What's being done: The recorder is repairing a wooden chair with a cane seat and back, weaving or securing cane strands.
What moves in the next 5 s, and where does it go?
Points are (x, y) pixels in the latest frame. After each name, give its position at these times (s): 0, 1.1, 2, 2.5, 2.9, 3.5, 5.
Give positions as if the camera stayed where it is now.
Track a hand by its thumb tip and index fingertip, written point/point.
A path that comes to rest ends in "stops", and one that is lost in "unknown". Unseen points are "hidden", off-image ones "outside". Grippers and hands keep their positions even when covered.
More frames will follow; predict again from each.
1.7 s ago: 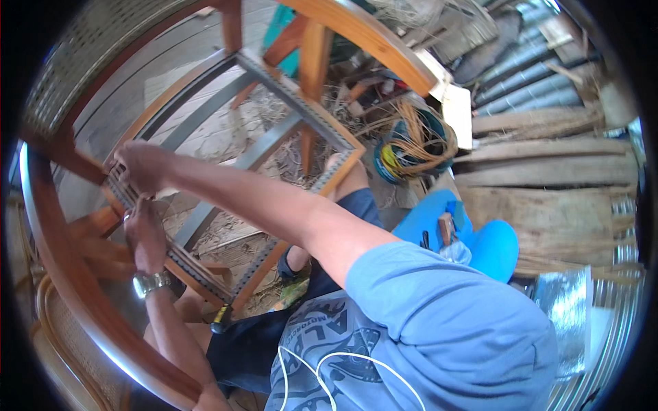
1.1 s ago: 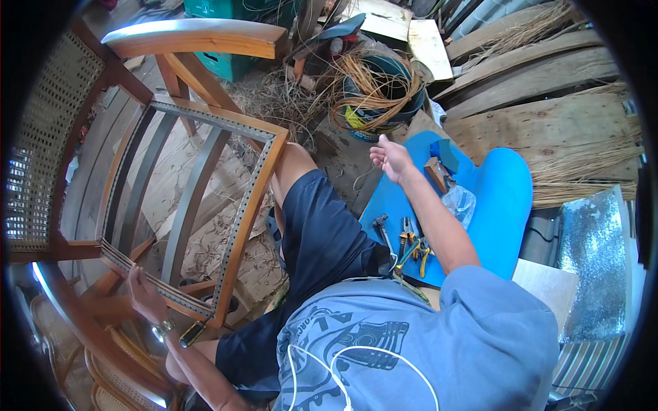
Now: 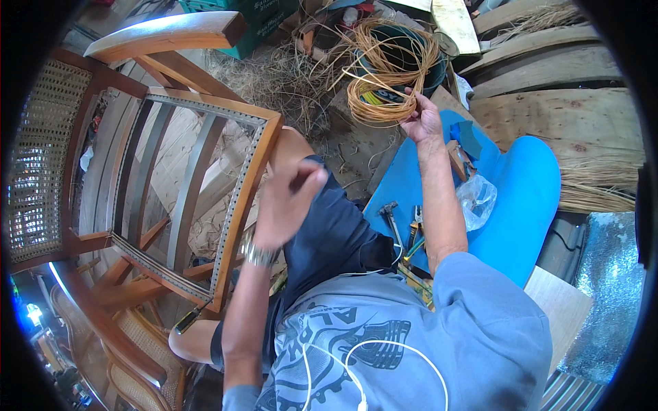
coiled bundle of cane strands: (391, 80) (378, 73) (382, 54) (386, 57) (376, 56) (396, 49) (385, 46)
long single cane strand: hidden (389, 137) (338, 176) (354, 173) (329, 128) (293, 71) (279, 200)
left hand: (322, 178)/(317, 172) (387, 189)/(384, 188) (287, 230)/(273, 239) (309, 200)/(286, 197) (348, 156)/(330, 139) (360, 81)/(348, 89) (263, 362)/(265, 367)
right hand: (416, 91)/(408, 90) (406, 67)/(399, 71) (397, 58)/(391, 49) (398, 61)/(393, 47) (398, 59)/(390, 42) (380, 78)/(370, 62) (425, 36)/(415, 37)

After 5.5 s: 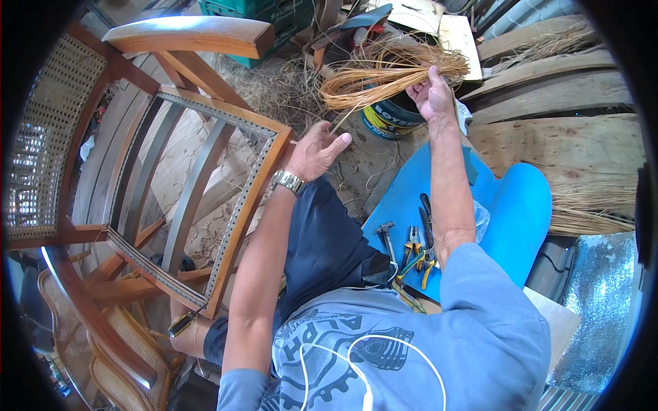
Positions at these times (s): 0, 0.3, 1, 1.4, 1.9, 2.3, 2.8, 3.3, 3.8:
coiled bundle of cane strands: (393, 76) (401, 77) (409, 68) (425, 75) (417, 86) (428, 73) (427, 69) (397, 71) (394, 69)
long single cane strand: (337, 125) (335, 186) (245, 301) (217, 339) (227, 337) (227, 340) (226, 341) stops
left hand: (344, 131)/(338, 132) (283, 244)/(283, 244) (201, 399)/(198, 397) (194, 403)/(188, 399) (187, 404)/(178, 399) (182, 402)/(173, 396) (173, 402)/(165, 393) (170, 409)/(159, 398) (174, 409)/(168, 403)
right hand: (435, 66)/(423, 66) (440, 74)/(428, 71) (443, 65)/(428, 61) (464, 90)/(456, 88) (442, 111)/(439, 113) (472, 84)/(474, 88) (445, 89)/(445, 97) (418, 94)/(416, 92) (385, 95)/(389, 94)

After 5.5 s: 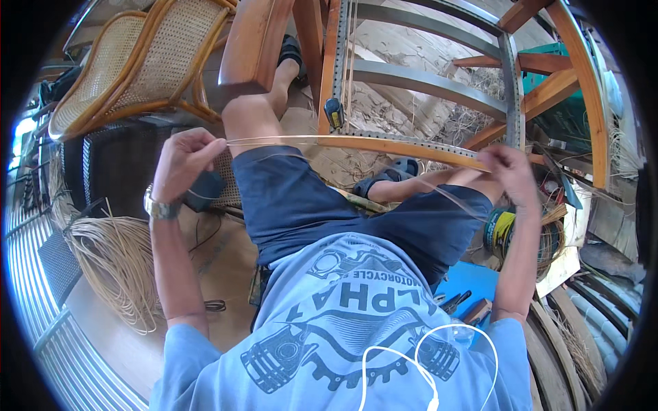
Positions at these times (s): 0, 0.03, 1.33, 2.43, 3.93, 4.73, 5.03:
long single cane strand: (355, 139) (355, 138) (318, 139) (298, 146) (348, 193) (329, 189) (339, 190)
left hand: (235, 146)/(231, 155) (228, 144)/(225, 153) (204, 148)/(199, 158) (194, 162)/(193, 164) (330, 218)/(327, 190) (230, 208)/(224, 220) (231, 215)/(226, 221)
right hand: (471, 160)/(468, 160) (486, 159)/(483, 159) (517, 167)/(521, 168) (498, 147)/(503, 148) (374, 200)/(374, 197) (434, 167)/(439, 171) (449, 168)/(455, 167)

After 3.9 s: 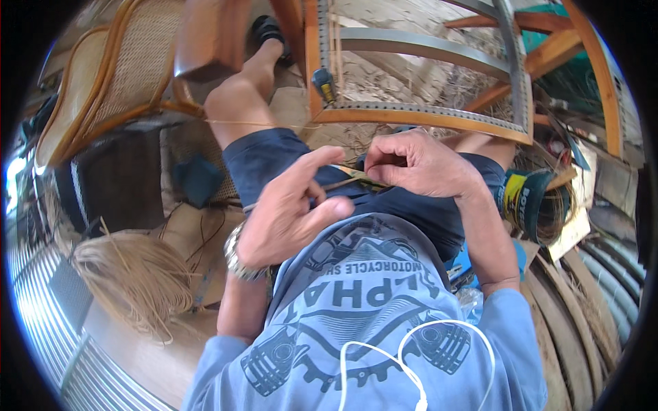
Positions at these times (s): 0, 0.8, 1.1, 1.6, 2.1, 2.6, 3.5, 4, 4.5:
long single cane strand: (352, 172) (329, 169) (340, 169) (372, 175) (313, 188) (418, 170) (466, 216) (478, 234) (460, 221)
left hand: (335, 203)/(327, 172) (227, 205)/(222, 218) (229, 212)/(224, 219) (228, 235)/(225, 231) (425, 191)/(425, 157) (417, 183)/(415, 171) (453, 71)/(461, 68) (492, 132)/(496, 134) (470, 150)/(491, 137)
right hand: (381, 176)/(380, 173) (442, 135)/(448, 139) (458, 135)/(464, 133) (484, 140)/(488, 140) (450, 179)/(459, 175) (431, 179)/(439, 172) (480, 167)/(470, 163) (496, 180)/(483, 184) (490, 177)/(482, 182)

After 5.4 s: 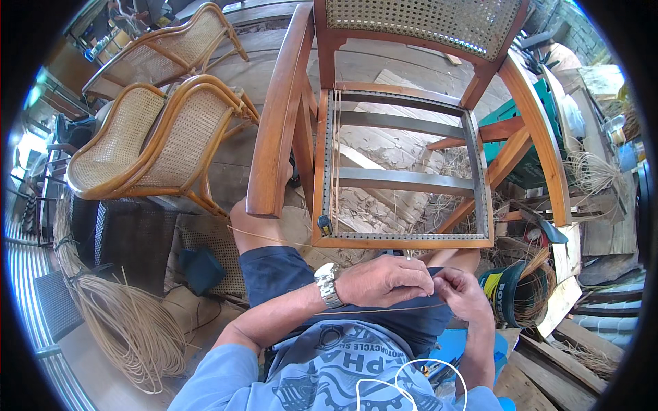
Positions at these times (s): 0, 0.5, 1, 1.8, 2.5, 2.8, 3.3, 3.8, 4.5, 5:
long single cane strand: (391, 309) (407, 281) (381, 287) (373, 290) (370, 293) (370, 288) (379, 290) (381, 285) (378, 274) (352, 271)
left hand: (421, 295)/(426, 291) (406, 269)/(411, 268) (391, 268)/(395, 265) (380, 245)/(382, 237) (381, 235)/(383, 235) (380, 240)/(379, 240) (389, 241)/(386, 244) (389, 241)/(388, 246) (380, 231)/(383, 227) (364, 133)/(370, 139)
right hand: (434, 280)/(432, 288) (415, 273)/(412, 268) (400, 269)/(397, 270) (391, 253)/(387, 250) (394, 253)/(391, 249) (393, 255)/(390, 253) (397, 257)/(394, 254) (398, 255)/(399, 254) (406, 247)/(405, 245) (411, 239)/(410, 241)

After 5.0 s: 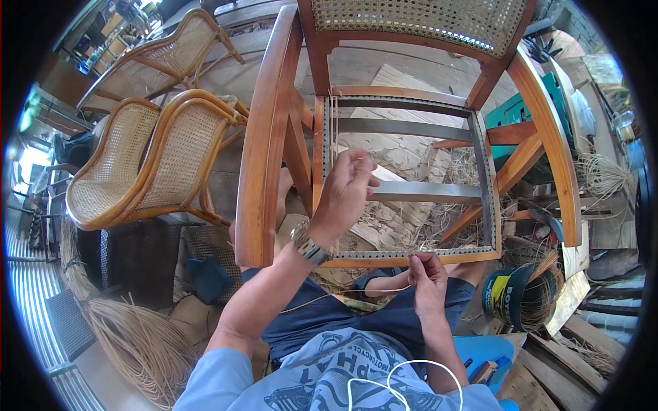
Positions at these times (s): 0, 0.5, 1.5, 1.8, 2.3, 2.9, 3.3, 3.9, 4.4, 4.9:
long single cane strand: (355, 291) (351, 287) (364, 251) (360, 258) (386, 285) (411, 319) (383, 333) (394, 334) (403, 310) (378, 250)
short cane strand end: (338, 98) (348, 106) (349, 123) (351, 126) (358, 128) (346, 120) (345, 105) (345, 107) (344, 109) (348, 114)
left hand: (361, 153)/(369, 156) (330, 83)/(352, 90) (360, 140)/(363, 142) (365, 144)/(365, 148) (357, 141)/(362, 140) (348, 131)/(351, 135) (349, 116)/(340, 105) (352, 123)/(349, 121) (345, 118)/(347, 121) (338, 120)/(347, 125)
right hand: (415, 258)/(414, 259) (416, 259)/(413, 258) (387, 162)/(387, 162) (390, 172)/(390, 171) (459, 235)/(459, 234) (471, 302)/(470, 301) (473, 361)/(473, 362) (503, 326)/(502, 322) (446, 218)/(445, 216) (407, 194)/(406, 195)

